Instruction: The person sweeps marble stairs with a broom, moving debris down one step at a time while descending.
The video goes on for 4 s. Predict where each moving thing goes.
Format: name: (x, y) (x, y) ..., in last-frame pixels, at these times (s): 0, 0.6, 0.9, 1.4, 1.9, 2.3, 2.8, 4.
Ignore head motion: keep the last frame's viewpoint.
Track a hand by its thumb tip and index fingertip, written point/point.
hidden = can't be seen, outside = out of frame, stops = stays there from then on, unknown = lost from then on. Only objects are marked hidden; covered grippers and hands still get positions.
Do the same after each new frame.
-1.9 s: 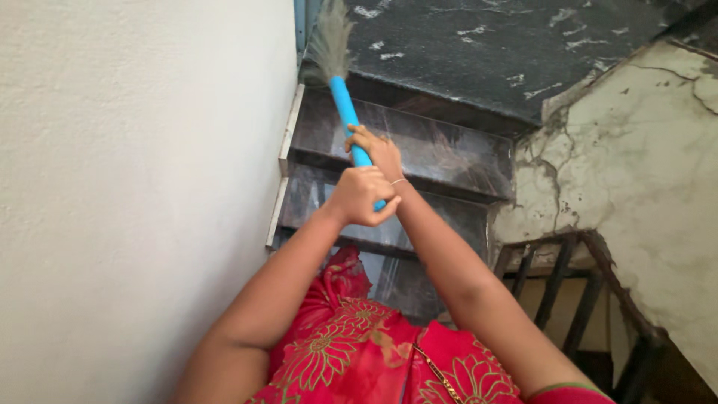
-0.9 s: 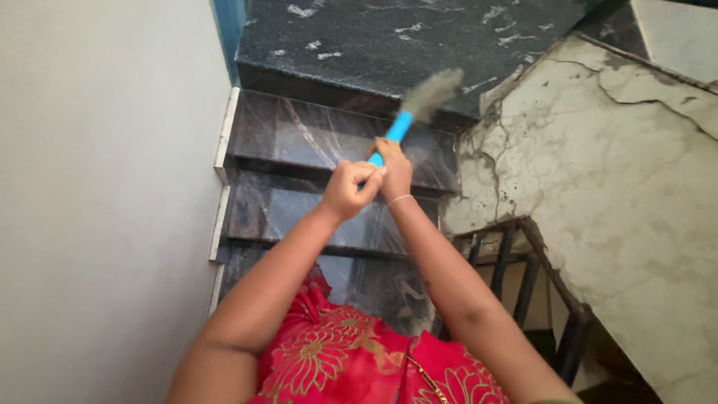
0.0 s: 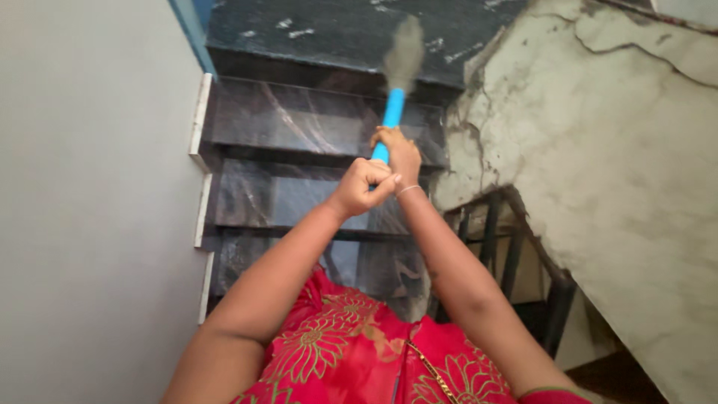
grass broom with blue handle: (394, 105) (426, 151) (380, 154) (284, 162) (441, 162) (428, 73) (311, 67) (409, 25)
left hand: (399, 178)/(380, 195) (421, 198)/(402, 216) (389, 185)/(373, 201) (435, 178)/(422, 192) (458, 179)/(443, 187) (477, 202)/(452, 201) (438, 159)/(414, 166) (424, 168)/(430, 160)
right hand: (380, 144)/(375, 144) (399, 178)/(403, 176) (361, 178)/(361, 173) (323, 187)/(327, 179) (425, 163)/(425, 160) (419, 116)/(424, 114) (334, 103)/(342, 93) (411, 115)/(403, 116)

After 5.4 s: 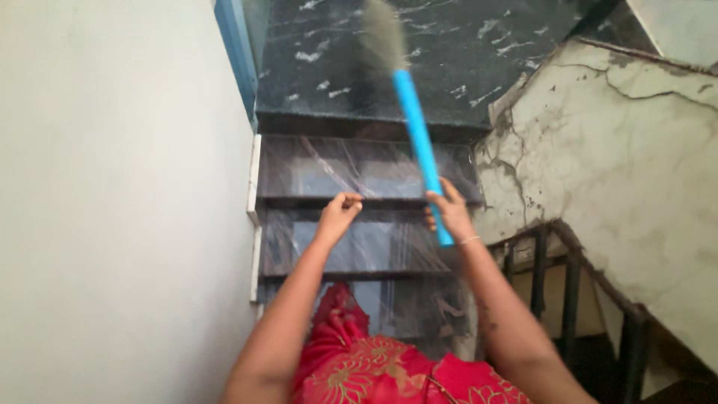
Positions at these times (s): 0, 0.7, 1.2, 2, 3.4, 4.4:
grass broom with blue handle: (409, 101) (366, 141) (401, 104) (342, 149) (386, 136) (475, 113)
left hand: (359, 206)/(357, 200) (352, 215)/(350, 205) (370, 207)/(370, 197) (392, 209)/(367, 199) (441, 207)/(425, 192) (439, 208)/(438, 195)
right hand: (428, 196)/(436, 179) (368, 223)/(383, 200) (421, 198)/(424, 183) (392, 225)/(389, 207) (453, 237)/(447, 210) (506, 216)/(506, 216)

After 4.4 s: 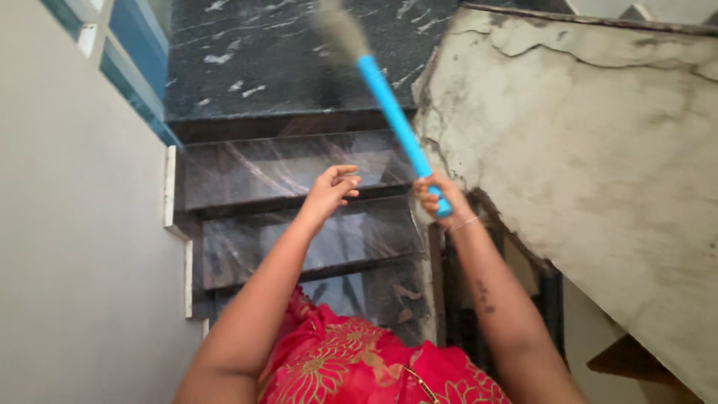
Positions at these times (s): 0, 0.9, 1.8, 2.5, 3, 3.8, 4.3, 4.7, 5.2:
grass broom with blue handle: (377, 85) (270, 103) (294, 121) (386, 98) (249, 149) (380, 130) (285, 118) (377, 134) (322, 134)
left hand: (353, 181)/(354, 170) (320, 187)/(318, 179) (293, 207)/(291, 200) (298, 209)/(297, 199) (310, 203)/(307, 201) (377, 182)/(387, 188) (391, 148)/(352, 150) (373, 156)/(381, 163) (281, 167)/(300, 161)
right hand: (420, 181)/(422, 182) (338, 208)/(335, 180) (317, 211)/(327, 179) (374, 157)/(382, 145) (314, 230)/(310, 196) (357, 207)/(373, 182) (407, 174)/(386, 149) (373, 175)/(370, 159) (360, 176)/(356, 161)

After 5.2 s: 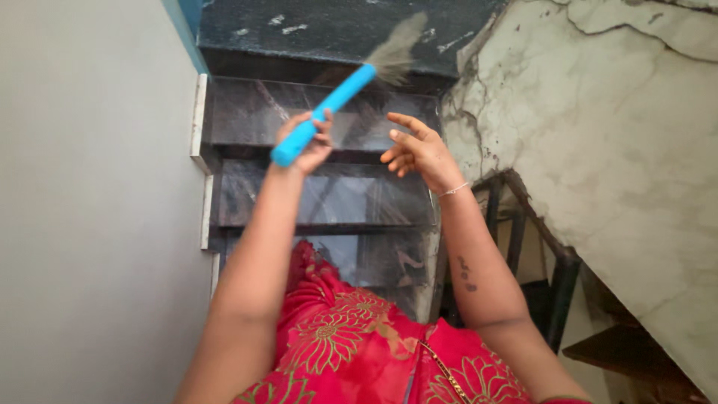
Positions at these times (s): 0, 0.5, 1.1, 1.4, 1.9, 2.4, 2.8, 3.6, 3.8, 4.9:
grass broom with blue handle: (353, 84) (213, 52) (368, 42) (425, 108) (331, 144) (219, 142) (273, 132) (306, 128) (239, 129) (394, 125)
left hand: (306, 112)/(326, 110) (246, 109)/(243, 102) (353, 147)/(376, 127) (393, 153)/(399, 156) (302, 167)/(305, 170) (246, 166)/(251, 167) (277, 151)/(278, 153) (227, 124)/(267, 155) (86, 125)/(141, 102) (310, 93)/(316, 134)
right hand: (393, 131)/(388, 117) (353, 132)/(347, 115) (366, 140)/(388, 100) (392, 148)/(418, 121) (306, 172)/(311, 163) (247, 175)/(226, 159) (268, 160)/(267, 149) (286, 133)/(284, 119) (210, 147)/(205, 134) (366, 125)/(366, 119)

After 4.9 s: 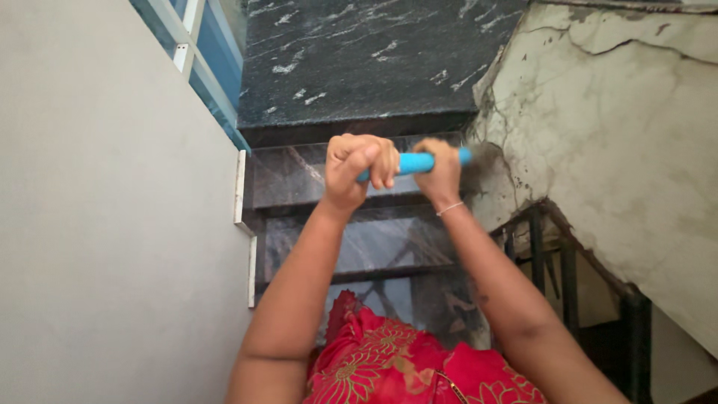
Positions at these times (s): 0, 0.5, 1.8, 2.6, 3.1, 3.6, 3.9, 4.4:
grass broom with blue handle: (447, 158) (401, 132) (391, 76) (327, 137) (467, 78) (352, 150) (342, 101) (479, 98)
left hand: (370, 149)/(377, 183) (418, 175)/(406, 201) (387, 187)/(381, 178) (378, 193)/(370, 186) (376, 181)/(374, 173) (371, 196)/(364, 191) (388, 193)/(382, 188) (369, 193)/(365, 187)
right hand: (417, 160)/(416, 154) (415, 144)/(406, 149) (426, 174)/(435, 142) (375, 207)/(374, 180) (468, 145)/(469, 142) (377, 234)/(385, 208) (388, 192)/(394, 167) (465, 143)/(467, 140)

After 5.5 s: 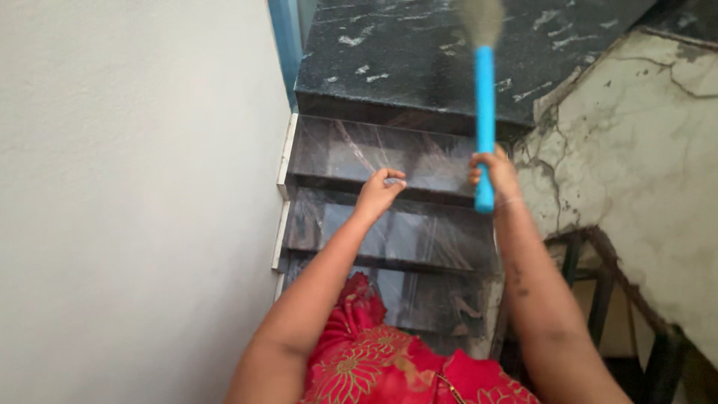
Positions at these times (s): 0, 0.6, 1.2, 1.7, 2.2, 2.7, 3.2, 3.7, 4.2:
grass broom with blue handle: (485, 74) (382, 139) (487, 187) (468, 169) (493, 266) (558, 326) (493, 289) (341, 231) (346, 220)
left hand: (403, 184)/(400, 177) (409, 211)/(406, 202) (415, 226)/(414, 219) (456, 265)/(456, 247) (494, 320)/(494, 306) outside (518, 396)/(502, 381) (363, 308)/(349, 313) (348, 305)/(344, 310)
right hand: (475, 160)/(479, 149) (399, 234)/(407, 208) (445, 268)/(473, 250) (451, 288)/(468, 254) (516, 347)/(509, 324) (536, 355)/(531, 337) (464, 301)/(479, 285) (341, 232)/(335, 240) (334, 244)/(333, 247)

